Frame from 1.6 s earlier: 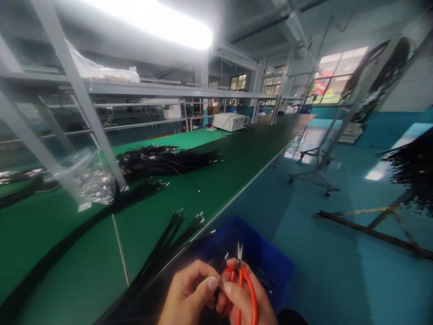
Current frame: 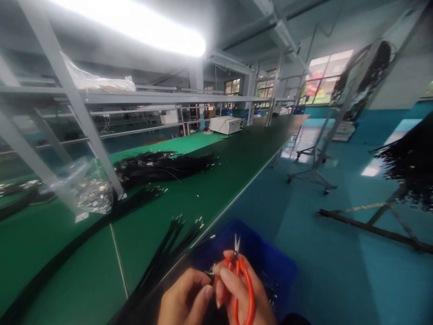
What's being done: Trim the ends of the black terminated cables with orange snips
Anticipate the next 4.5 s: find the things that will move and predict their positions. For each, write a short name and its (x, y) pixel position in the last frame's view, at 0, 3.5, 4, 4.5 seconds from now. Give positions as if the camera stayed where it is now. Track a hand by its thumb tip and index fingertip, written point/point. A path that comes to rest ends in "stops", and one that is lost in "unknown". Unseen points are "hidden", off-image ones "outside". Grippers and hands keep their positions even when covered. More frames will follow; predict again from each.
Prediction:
orange-handled snips: (237, 268) hidden hidden (245, 282)
black terminated cable: (211, 276) (206, 278) (209, 277) (220, 286)
left hand: (210, 284)/(211, 293) (208, 281)/(211, 283) (208, 281)/(214, 285) (213, 287)/(217, 295)

